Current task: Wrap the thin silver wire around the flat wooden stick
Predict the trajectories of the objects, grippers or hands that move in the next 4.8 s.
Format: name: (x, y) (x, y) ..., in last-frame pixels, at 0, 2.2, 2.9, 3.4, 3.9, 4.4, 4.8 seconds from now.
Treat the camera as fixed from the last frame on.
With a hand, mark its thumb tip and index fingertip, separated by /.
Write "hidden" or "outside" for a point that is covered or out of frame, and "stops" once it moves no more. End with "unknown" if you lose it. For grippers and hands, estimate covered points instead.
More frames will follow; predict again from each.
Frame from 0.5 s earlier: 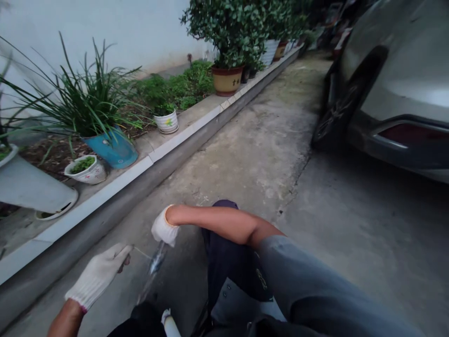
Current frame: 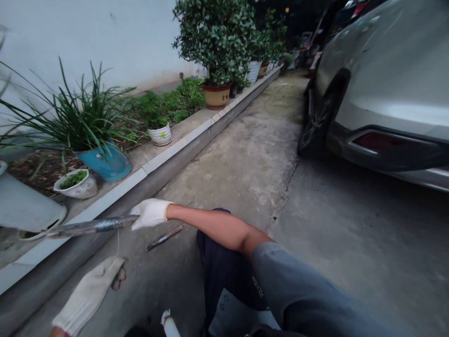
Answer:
flat wooden stick: (102, 226) (109, 252) (126, 237) (135, 228) (128, 276) (146, 245) (139, 243)
thin silver wire: (107, 226) (115, 248) (161, 284) (133, 230) (135, 269) (145, 244) (113, 266)
left hand: (126, 256)/(120, 279) (124, 261)/(124, 279) (137, 264)/(137, 271) (130, 260)/(132, 270) (128, 260)/(131, 268) (125, 262)/(124, 275) (113, 256)/(117, 267)
right hand: (131, 229)/(137, 226) (146, 239)/(153, 234) unknown

